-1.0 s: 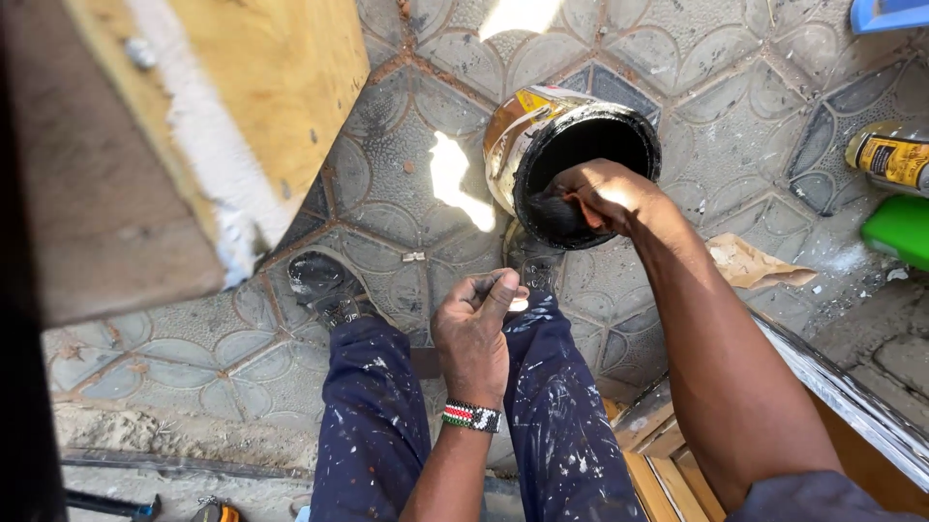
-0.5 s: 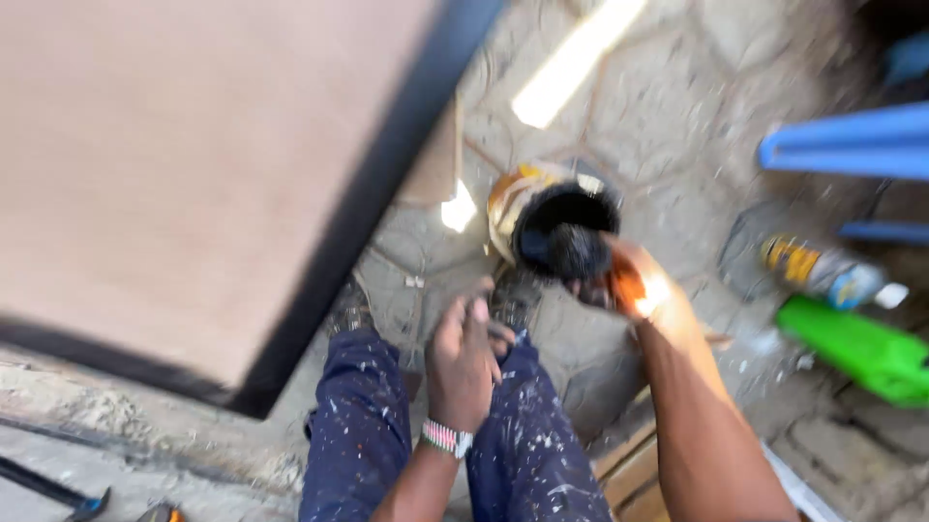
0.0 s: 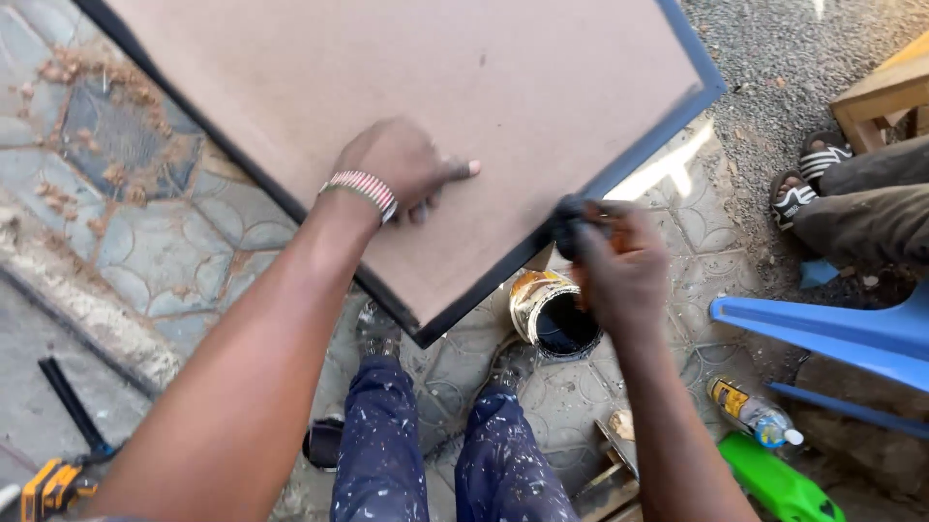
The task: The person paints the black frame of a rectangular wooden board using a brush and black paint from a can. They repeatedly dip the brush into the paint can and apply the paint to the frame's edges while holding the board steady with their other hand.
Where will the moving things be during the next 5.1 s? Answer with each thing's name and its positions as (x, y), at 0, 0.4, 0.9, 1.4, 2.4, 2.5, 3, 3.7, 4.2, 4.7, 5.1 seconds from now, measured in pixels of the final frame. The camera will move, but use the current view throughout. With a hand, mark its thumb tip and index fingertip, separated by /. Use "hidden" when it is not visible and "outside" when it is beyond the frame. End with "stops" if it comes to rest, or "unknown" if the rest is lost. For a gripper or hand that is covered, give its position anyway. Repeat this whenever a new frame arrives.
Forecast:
black paint-soaked sponge pad: (570, 226) (457, 294) (463, 294) (669, 108) (536, 194) (707, 68) (342, 380) (543, 329) (554, 317) (542, 332) (535, 344)
left hand: (481, 170)/(432, 211) (494, 151)/(433, 184) (495, 150)/(435, 180) (490, 148)/(429, 180) (449, 93)/(427, 174) (443, 94)/(421, 176) (447, 100)/(421, 187) (516, 391)/(522, 420) (523, 361)/(523, 370) (515, 354)/(517, 365) (509, 352)/(513, 360)
right hand: (578, 226)/(589, 205) (498, 288)/(488, 279) (480, 322)/(464, 300) (662, 132)/(662, 126) (595, 201)/(591, 207) (734, 100)/(721, 114) (358, 389)/(359, 370) (550, 336)/(553, 331) (551, 315)/(545, 313) (555, 335)/(552, 329) (544, 332)/(548, 339)

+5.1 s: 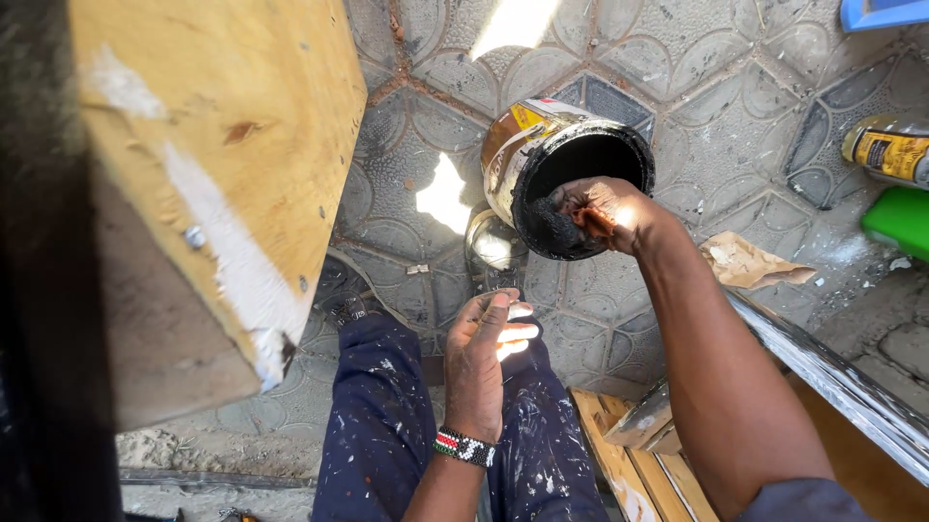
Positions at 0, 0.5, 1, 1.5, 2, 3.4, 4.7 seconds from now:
black paint-soaked sponge pad: (553, 223) (598, 231) hidden outside outside hidden hidden
left hand: (500, 298)/(517, 295) (531, 319)/(542, 334) unknown
right hand: (562, 197)/(571, 206) (619, 246)/(579, 215) unknown

